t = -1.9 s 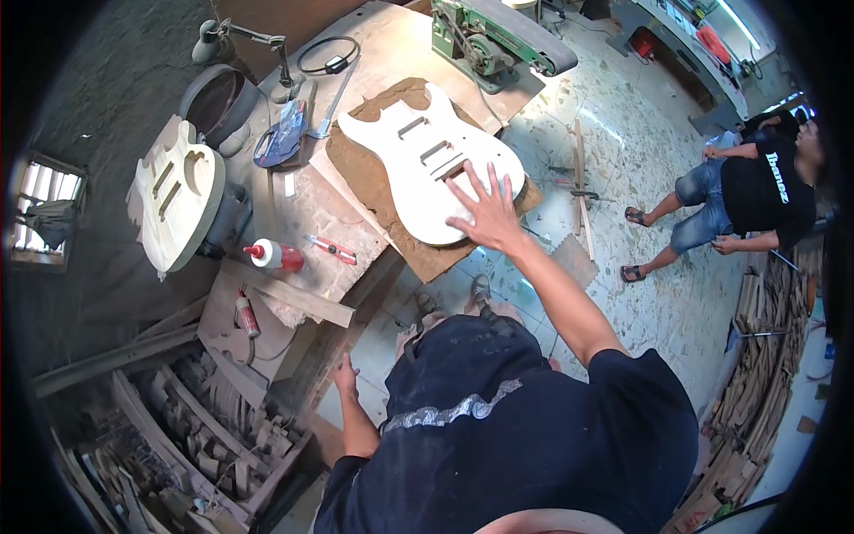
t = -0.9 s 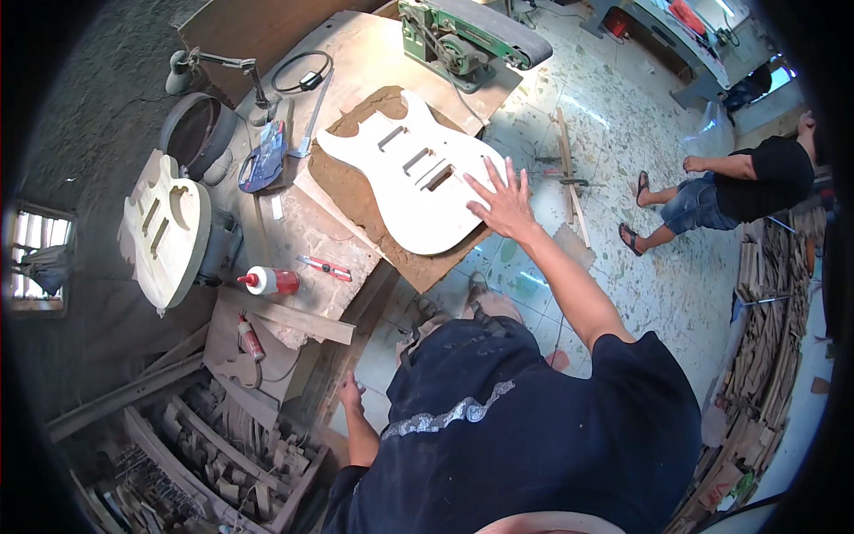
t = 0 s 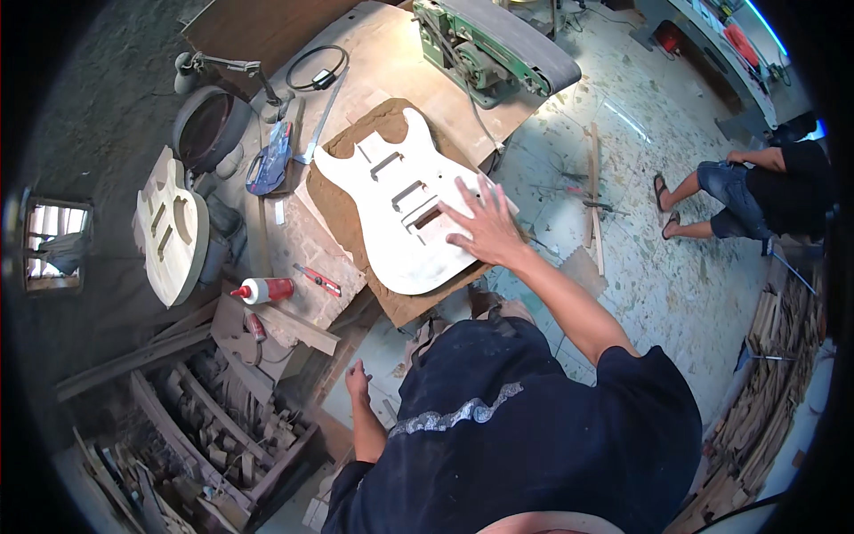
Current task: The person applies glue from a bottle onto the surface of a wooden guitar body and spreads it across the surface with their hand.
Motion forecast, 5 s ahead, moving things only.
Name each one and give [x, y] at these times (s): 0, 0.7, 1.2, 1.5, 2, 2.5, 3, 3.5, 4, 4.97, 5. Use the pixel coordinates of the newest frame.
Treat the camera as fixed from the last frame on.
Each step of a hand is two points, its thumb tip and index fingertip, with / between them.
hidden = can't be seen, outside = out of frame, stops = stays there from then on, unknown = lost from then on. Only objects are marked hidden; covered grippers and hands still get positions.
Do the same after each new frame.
left hand: [358, 357]/[359, 365] [364, 367]/[366, 375] [359, 365]/[361, 374] [363, 366]/[365, 375] [374, 388]/[377, 397] [372, 370]/[374, 376] [387, 380]/[391, 386] [396, 397]/[401, 402] [409, 407]/[416, 413] [393, 379]/[399, 383] [395, 380]/[400, 385]
right hand: [446, 236]/[445, 199] [430, 206]/[433, 171] [427, 183]/[427, 153] [425, 168]/[425, 140] [439, 173]/[425, 151] [452, 189]/[434, 171] [439, 184]/[423, 167] [419, 133]/[407, 115] unknown

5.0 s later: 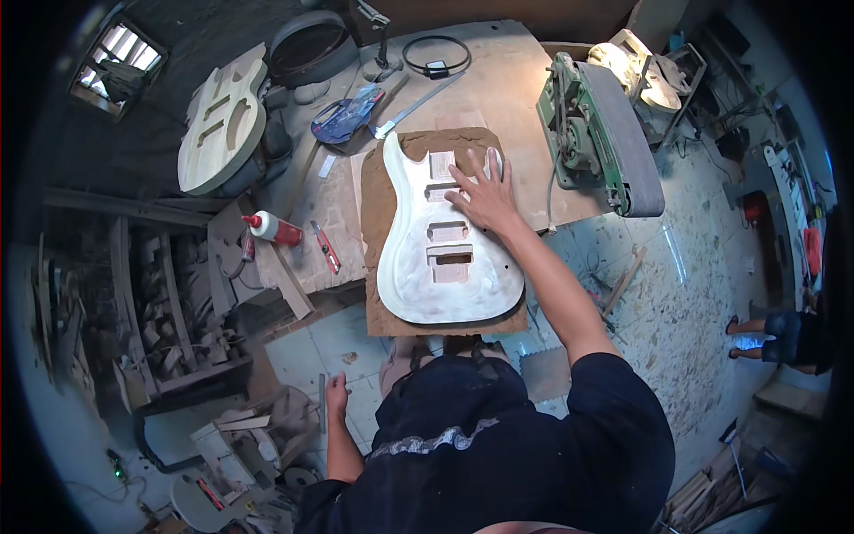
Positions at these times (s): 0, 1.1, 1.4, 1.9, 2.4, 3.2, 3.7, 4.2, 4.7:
left hand: [341, 370]/[343, 376] [341, 398]/[346, 403] [342, 403]/[346, 409] [326, 354]/[330, 357] [322, 371]/[327, 376] [314, 348]/[317, 353] [317, 348]/[317, 352] stops
right hand: [448, 195]/[452, 167] [421, 178]/[429, 146] [434, 222]/[432, 192] [445, 229]/[459, 201] [457, 224]/[473, 198] [498, 227]/[521, 208] [481, 242]/[507, 214] [438, 263]/[467, 231] [422, 264]/[449, 232]

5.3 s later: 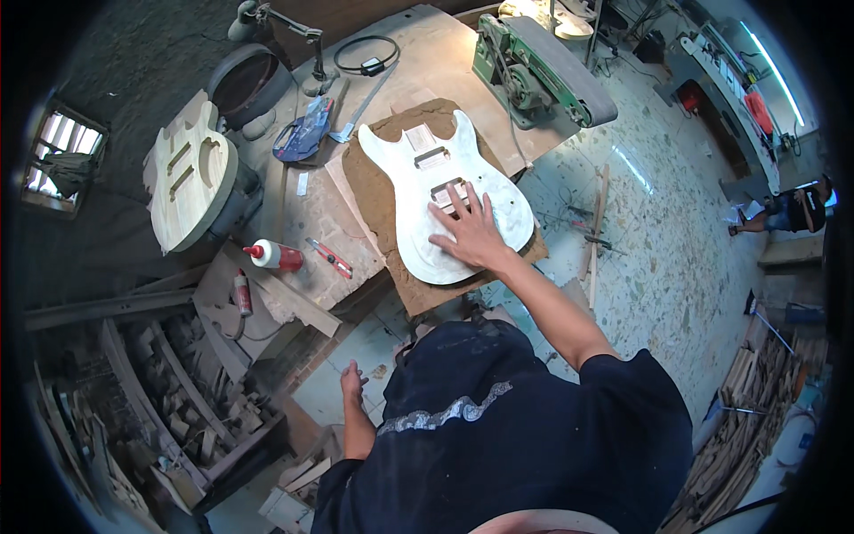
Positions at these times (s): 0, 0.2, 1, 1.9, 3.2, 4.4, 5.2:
right hand: [432, 240]/[433, 207] [432, 249]/[429, 217] [442, 252]/[449, 216] [484, 256]/[505, 223] [484, 224]/[489, 194] [500, 231]/[499, 206] unknown

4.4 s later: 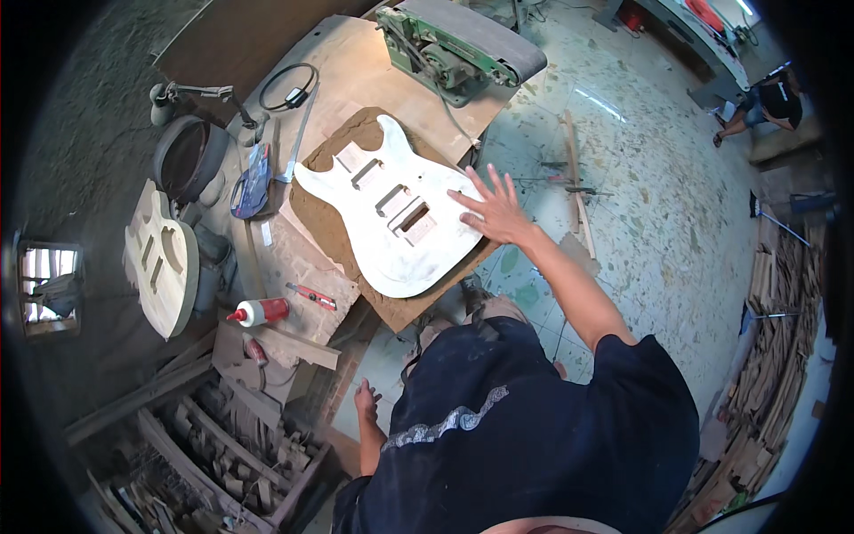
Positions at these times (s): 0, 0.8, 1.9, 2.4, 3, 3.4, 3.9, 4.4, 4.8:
left hand: [362, 375]/[364, 381] [374, 390]/[378, 397] [365, 370]/[368, 379] [373, 379]/[377, 386] [367, 380]/[368, 386] [355, 375]/[355, 380] [357, 390]/[358, 395] [348, 370]/[348, 374] [357, 389]/[358, 394]

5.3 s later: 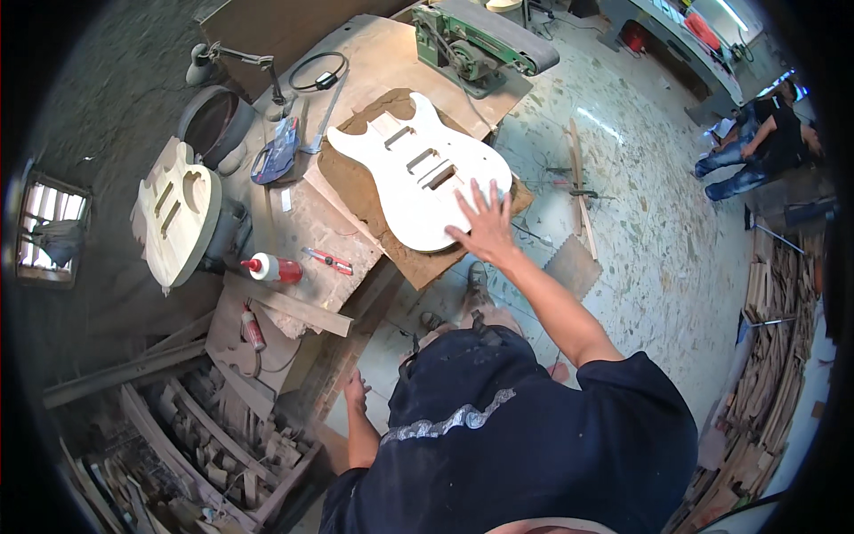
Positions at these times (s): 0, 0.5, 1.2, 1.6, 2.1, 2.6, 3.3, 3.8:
left hand: [356, 366]/[355, 374] [353, 357]/[352, 364] [357, 362]/[356, 369] [359, 370]/[360, 377] [362, 373]/[363, 379] [366, 376]/[368, 382] [380, 387]/[387, 394] [387, 384]/[393, 391]
right hand: [445, 230]/[457, 191] [460, 212]/[463, 181] [427, 253]/[421, 221] [428, 217]/[426, 183] [418, 255]/[406, 219] [404, 233]/[389, 208] [393, 165]/[381, 143] [383, 177]/[365, 163]

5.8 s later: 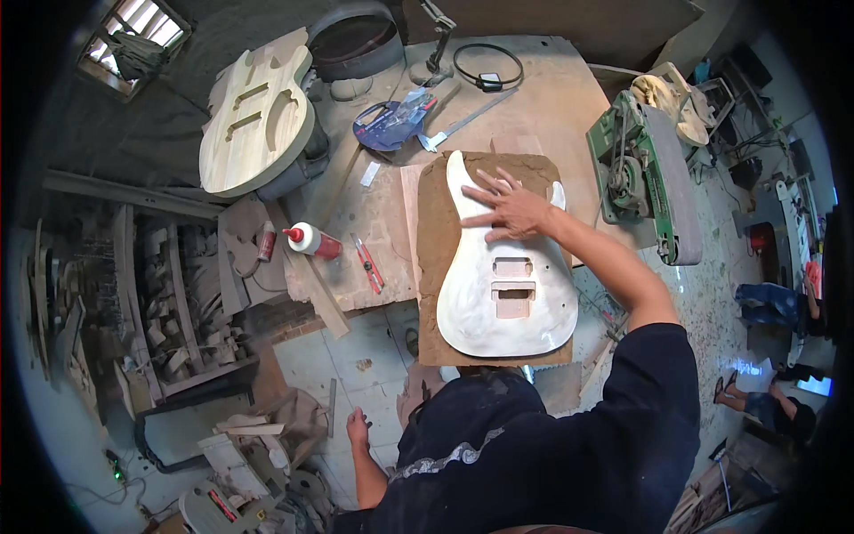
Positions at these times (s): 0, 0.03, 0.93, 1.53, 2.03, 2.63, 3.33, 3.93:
left hand: [357, 406]/[360, 410] [357, 406]/[360, 411] [353, 408]/[356, 413] [339, 385]/[341, 387] [329, 371]/[333, 372] [325, 360]/[326, 361] [330, 357]/[327, 357] [327, 342]/[325, 341]

